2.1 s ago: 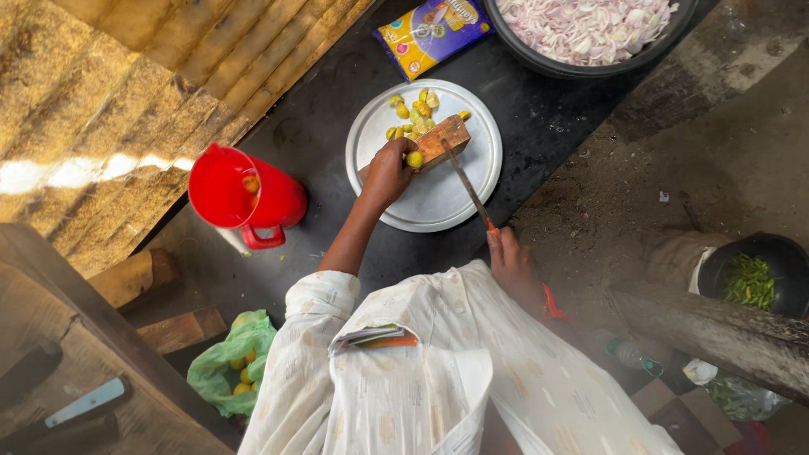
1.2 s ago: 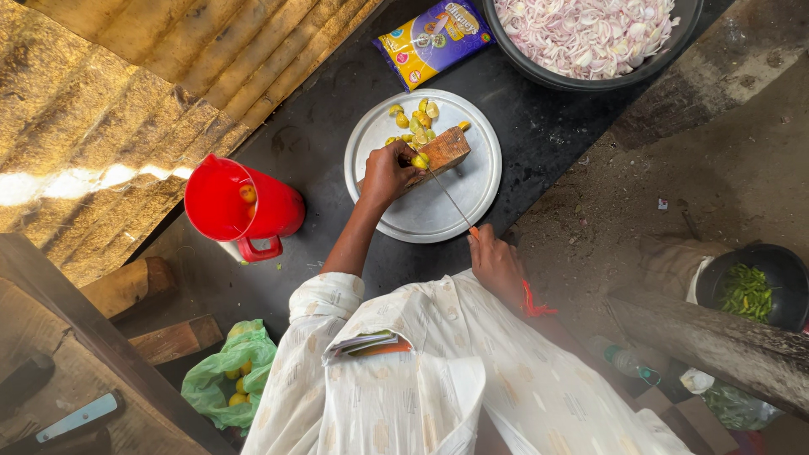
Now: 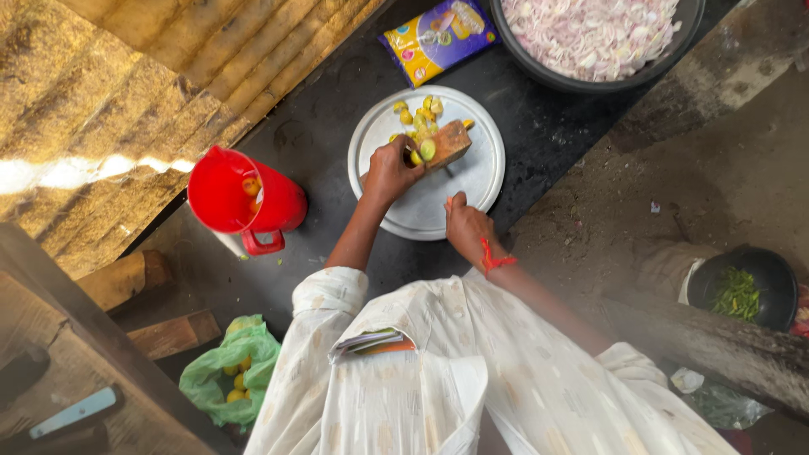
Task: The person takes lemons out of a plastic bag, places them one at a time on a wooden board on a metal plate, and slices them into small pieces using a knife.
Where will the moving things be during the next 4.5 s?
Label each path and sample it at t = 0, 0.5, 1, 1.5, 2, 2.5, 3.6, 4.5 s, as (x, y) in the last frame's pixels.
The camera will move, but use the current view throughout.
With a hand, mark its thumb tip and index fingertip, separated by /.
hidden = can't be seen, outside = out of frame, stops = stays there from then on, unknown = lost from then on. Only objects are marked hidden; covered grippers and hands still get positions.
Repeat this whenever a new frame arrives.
knife with orange handle: (439, 185) (431, 188) (433, 190) (425, 191) (441, 198) (432, 214) (452, 192) (427, 182)
small yellow-green lemon: (418, 154) (402, 159) (408, 163) (407, 164) (413, 162) (438, 151) (417, 163) (411, 161)
left hand: (423, 167)/(412, 151) (403, 172)/(393, 157) (411, 173)/(401, 160) (410, 175)/(399, 160) (375, 152)/(373, 143) (442, 169)/(435, 141) (421, 176)/(409, 158) (417, 175)/(402, 157)
right hand: (445, 207)/(459, 210) (441, 216)/(454, 221) (451, 223)/(465, 230) (435, 214)/(449, 217) (450, 220)/(463, 224) (447, 231)/(460, 233) (465, 219)/(477, 224) (442, 213)/(456, 216)

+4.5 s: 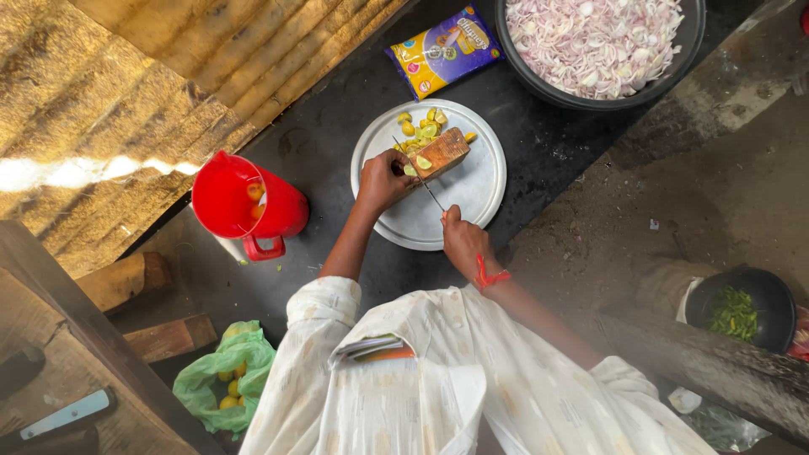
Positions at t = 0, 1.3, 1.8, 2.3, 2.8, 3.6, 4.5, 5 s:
knife with orange handle: (427, 188) (449, 167) (457, 201) (453, 201) (472, 208) (488, 205) (497, 200) (493, 199)
wooden cutting block: (421, 163) (429, 191) stops
left hand: (417, 181)/(403, 164) (396, 215)/(382, 190) (325, 288)/(329, 272) (97, 260)/(78, 242) (156, 231)/(146, 218) (269, 206)/(267, 193) (263, 207)/(261, 195) (249, 187)/(243, 191)
right hand: (442, 220)/(455, 223) (481, 207)/(490, 209) (485, 242)/(494, 247) (483, 246)/(488, 249) (499, 253)/(500, 257) (508, 258)/(506, 260) (516, 254)/(513, 257) (513, 255)/(513, 251)

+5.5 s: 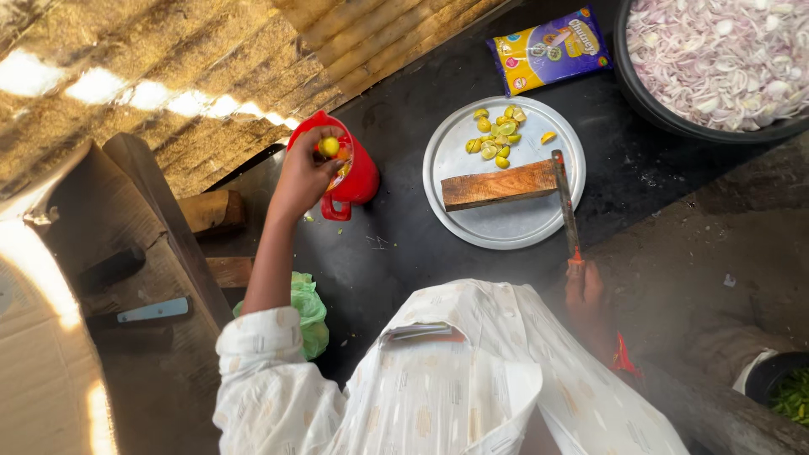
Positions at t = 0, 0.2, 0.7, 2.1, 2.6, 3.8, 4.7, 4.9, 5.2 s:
knife with orange handle: (566, 210) (565, 212) (567, 216) (543, 218) (542, 216) (519, 202) (510, 200) (508, 199) (507, 178)
small yellow lemon: (329, 147) (333, 154) (333, 148) (521, 176) (522, 179) (494, 174) (501, 176) (500, 173) (494, 174)
left hand: (345, 161)/(342, 138) (347, 166)/(338, 144) (336, 159)/(337, 138) (514, 185)/(515, 168) (520, 187)/(521, 169) (490, 183)/(487, 169) (500, 186)/(494, 173) (498, 184)/(492, 171) (491, 187)/(488, 167)
right hand: (576, 271)/(571, 273) (574, 272)/(568, 272) (575, 274)/(570, 277) (547, 263)/(554, 267) (552, 260)/(558, 272) (527, 248)/(536, 256) (519, 236)/(529, 243) (511, 228)/(525, 235) (516, 219)/(522, 228)

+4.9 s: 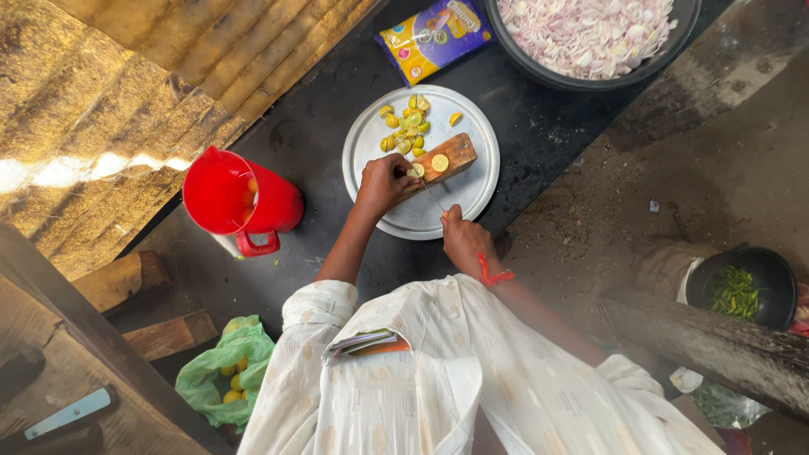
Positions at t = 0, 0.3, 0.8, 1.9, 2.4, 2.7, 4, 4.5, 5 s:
knife with orange handle: (431, 193) (423, 174) (430, 224) (459, 182) (450, 201) (442, 196) (451, 191) (442, 186) (468, 207)
left hand: (417, 182)/(408, 171) (411, 187)/(403, 168) (431, 178)/(419, 146) (418, 179)/(412, 158) (425, 181)/(414, 167) (426, 179)/(415, 167) (216, 202)/(213, 193) (276, 199)/(276, 184) (291, 201)/(286, 193)
right hand: (442, 220)/(456, 223) (443, 211)/(451, 218) (449, 245)/(459, 243) (472, 204)/(483, 209) (472, 237)/(483, 242) (458, 224)/(470, 228) (469, 211)/(482, 216) (481, 230)/(480, 219) (498, 248)/(501, 253)

